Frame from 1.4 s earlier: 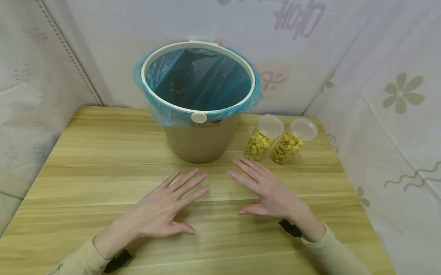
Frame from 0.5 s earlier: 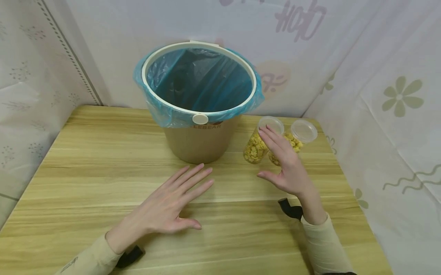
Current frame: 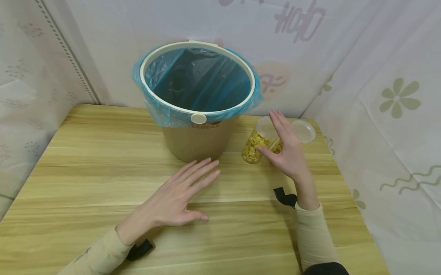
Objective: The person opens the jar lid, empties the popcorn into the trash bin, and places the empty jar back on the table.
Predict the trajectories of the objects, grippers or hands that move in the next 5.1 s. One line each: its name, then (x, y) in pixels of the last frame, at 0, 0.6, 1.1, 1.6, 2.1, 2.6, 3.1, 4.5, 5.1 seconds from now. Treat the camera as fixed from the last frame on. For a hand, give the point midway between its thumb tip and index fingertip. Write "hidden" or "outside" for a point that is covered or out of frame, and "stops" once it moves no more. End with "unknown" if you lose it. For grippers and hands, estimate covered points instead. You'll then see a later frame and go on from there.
clear plastic popcorn jar: (258, 142) (258, 142) (258, 144) (257, 148) (254, 158) (239, 172) (231, 173) (227, 175) (228, 182)
clear round jar lid: (267, 127) (267, 127) (268, 130) (274, 135) (281, 147) (263, 161) (252, 168) (251, 167) (251, 180)
left hand: (210, 196) (219, 189) (222, 185) (225, 182) (227, 176) (227, 177) (221, 173) (218, 173) (223, 182)
right hand: (258, 131) (256, 127) (255, 131) (259, 133) (258, 143) (239, 159) (239, 159) (245, 167) (249, 181)

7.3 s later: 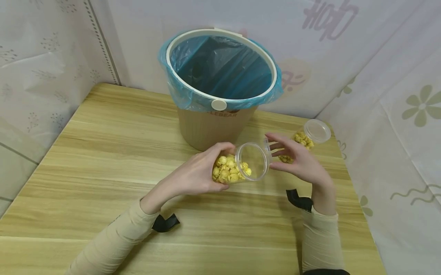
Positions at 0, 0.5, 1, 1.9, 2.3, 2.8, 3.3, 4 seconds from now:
clear plastic popcorn jar: (238, 165) (235, 162) (230, 158) (221, 152) (212, 148) (192, 136) (176, 115) (152, 77)
clear round jar lid: (268, 152) (265, 157) (262, 160) (256, 163) stops
left hand: (227, 169) (224, 167) (221, 164) (212, 159) (204, 156) (186, 145) (169, 126) (144, 90)
right hand: (263, 152) (251, 158) (247, 164) (245, 162) (257, 134) (279, 103) (287, 78) (274, 64)

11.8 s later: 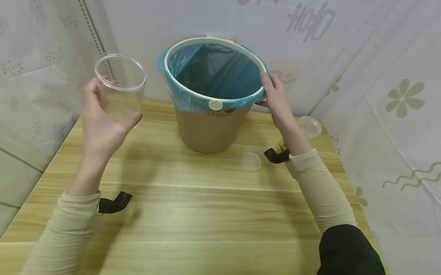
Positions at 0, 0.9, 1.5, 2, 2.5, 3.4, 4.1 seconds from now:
clear plastic popcorn jar: (122, 92) (148, 127) (150, 129) stops
clear plastic popcorn jar: (285, 146) (285, 146) (285, 146) (294, 139) (295, 139) (294, 139) (267, 145)
clear round jar lid: (309, 127) (309, 127) (309, 127) (307, 124) (308, 125) (313, 124) (289, 129)
left hand: (118, 95) (142, 129) (145, 132) (142, 132) (131, 122) (152, 118) (204, 140)
right hand: (255, 71) (278, 88) (301, 111) (300, 117) (300, 119) (302, 119) (273, 126)

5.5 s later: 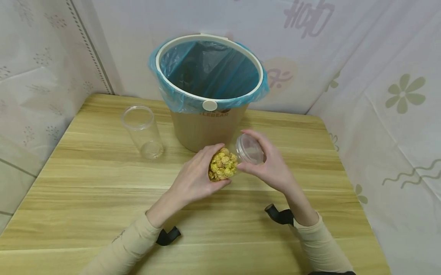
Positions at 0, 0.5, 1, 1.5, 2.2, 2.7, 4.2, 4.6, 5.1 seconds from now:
clear plastic popcorn jar: (232, 159) (227, 163) (224, 156) (226, 160) (226, 177) (221, 171) (174, 102) (157, 80) (147, 63)
clear round jar lid: (251, 150) (248, 153) (245, 151) (246, 154) (249, 171) (258, 154) (281, 162) (280, 163) (282, 166)
left hand: (222, 164) (218, 166) (211, 159) (213, 163) (218, 180) (211, 176) (163, 115) (148, 93) (139, 70)
right hand: (234, 149) (237, 154) (241, 146) (239, 151) (240, 174) (252, 156) (272, 160) (271, 164) (273, 138)

